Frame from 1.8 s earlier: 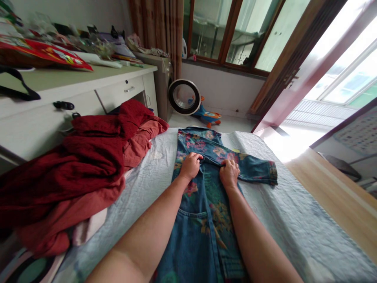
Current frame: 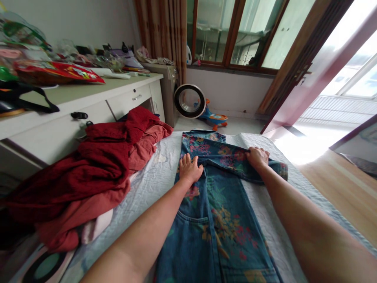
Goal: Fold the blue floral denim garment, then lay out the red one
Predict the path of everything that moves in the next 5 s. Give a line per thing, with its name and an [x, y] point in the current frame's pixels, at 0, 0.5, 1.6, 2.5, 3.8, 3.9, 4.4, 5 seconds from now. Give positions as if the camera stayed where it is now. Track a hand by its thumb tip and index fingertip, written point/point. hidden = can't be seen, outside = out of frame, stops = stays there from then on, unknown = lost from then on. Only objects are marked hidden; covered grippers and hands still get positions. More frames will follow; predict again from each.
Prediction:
blue floral denim garment: [215, 197] [215, 196] [208, 213] [210, 221] [210, 225] [209, 222] [211, 215] [208, 199]
right hand: [247, 153]/[248, 153] [258, 155]/[260, 156] [197, 218]/[196, 219] [226, 226]/[232, 199] [221, 254]/[218, 222] [224, 245]/[219, 218] [225, 173]/[220, 168] [221, 175]/[215, 166]

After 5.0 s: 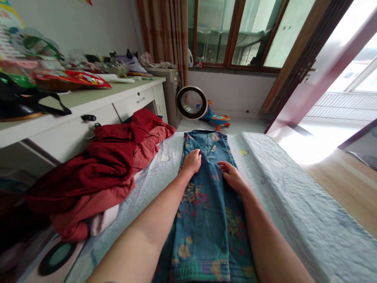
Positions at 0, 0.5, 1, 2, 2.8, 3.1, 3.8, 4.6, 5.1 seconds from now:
blue floral denim garment: [209, 197] [208, 192] [208, 192] [209, 193] [210, 194] [211, 194] [207, 193] [205, 191] [207, 189]
left hand: [200, 154]/[202, 149] [202, 154]/[203, 149] [203, 154]/[201, 149] [205, 157]/[204, 152] [199, 156]/[197, 153] [199, 157]/[198, 153] [196, 155]/[193, 149] [194, 148]/[192, 141] [192, 139]/[194, 136]
right hand: [222, 173]/[216, 164] [217, 171]/[214, 166] [215, 169]/[213, 170] [224, 167]/[218, 166] [225, 174]/[223, 174] [221, 166]/[218, 168] [196, 164]/[198, 156] stops

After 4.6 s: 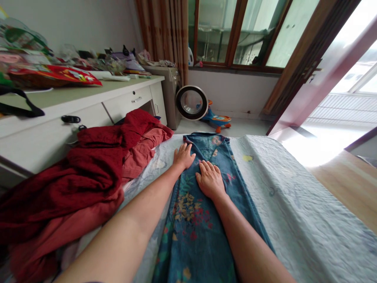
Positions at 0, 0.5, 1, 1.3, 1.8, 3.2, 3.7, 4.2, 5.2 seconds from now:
blue floral denim garment: [206, 203] [208, 200] [209, 199] [209, 198] [210, 199] [208, 200] [207, 202] [208, 206] [210, 223]
left hand: [194, 154]/[191, 145] [192, 143]/[194, 140] [189, 142]/[190, 135] [191, 138]/[188, 135] [190, 141]/[191, 137] [199, 148]/[193, 142] [196, 147]/[194, 140] [201, 165]/[205, 161] [208, 177]/[206, 167]
right hand: [196, 173]/[198, 163] [196, 173]/[198, 163] [196, 173]/[199, 163] [196, 173]/[199, 163] [196, 173]/[199, 163] [196, 173]/[198, 163] [196, 173]/[199, 163] [204, 171]/[200, 164] [209, 174]/[206, 166]

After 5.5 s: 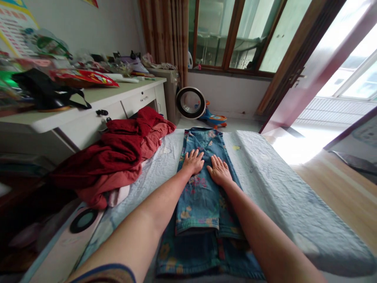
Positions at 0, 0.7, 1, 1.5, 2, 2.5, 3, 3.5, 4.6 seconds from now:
blue floral denim garment: [206, 193] [207, 192] [207, 193] [206, 190] [205, 185] stops
right hand: [208, 166]/[211, 157] [198, 185]/[201, 170] [202, 182]/[202, 176] [214, 161]/[215, 157] [215, 156]/[214, 163] [220, 164]/[218, 158] [206, 165]/[210, 157] [216, 158]/[215, 163] [220, 165]/[218, 159]

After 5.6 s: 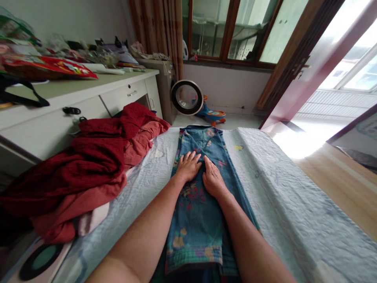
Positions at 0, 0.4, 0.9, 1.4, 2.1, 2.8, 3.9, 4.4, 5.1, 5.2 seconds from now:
blue floral denim garment: [204, 197] [204, 197] [204, 196] [204, 197] [204, 198] [203, 203] stops
left hand: [201, 163]/[200, 155] [198, 160]/[194, 153] [188, 158]/[189, 152] [188, 160]/[191, 158] [187, 160]/[190, 157] [188, 178]/[190, 169] [180, 186]/[182, 176] [182, 187]/[185, 181] [180, 187]/[181, 183] [181, 188]/[181, 182]
right hand: [206, 174]/[203, 157] [201, 174]/[202, 159] [199, 173]/[200, 160] [199, 173]/[200, 161] [198, 174]/[200, 160] [200, 174]/[199, 161] [195, 176]/[198, 161] stops

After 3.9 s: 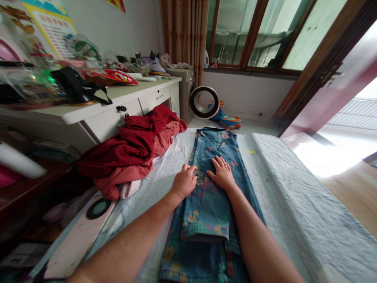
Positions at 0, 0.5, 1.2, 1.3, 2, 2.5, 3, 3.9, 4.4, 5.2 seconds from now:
left hand: [195, 177]/[197, 169] [196, 178]/[199, 173] [195, 178]/[195, 175] [195, 179]/[196, 174] [194, 178]/[194, 178] [197, 184]/[197, 179] [194, 186]/[198, 185] [205, 186]/[203, 183] [205, 177]/[208, 168] [208, 177]/[212, 170]

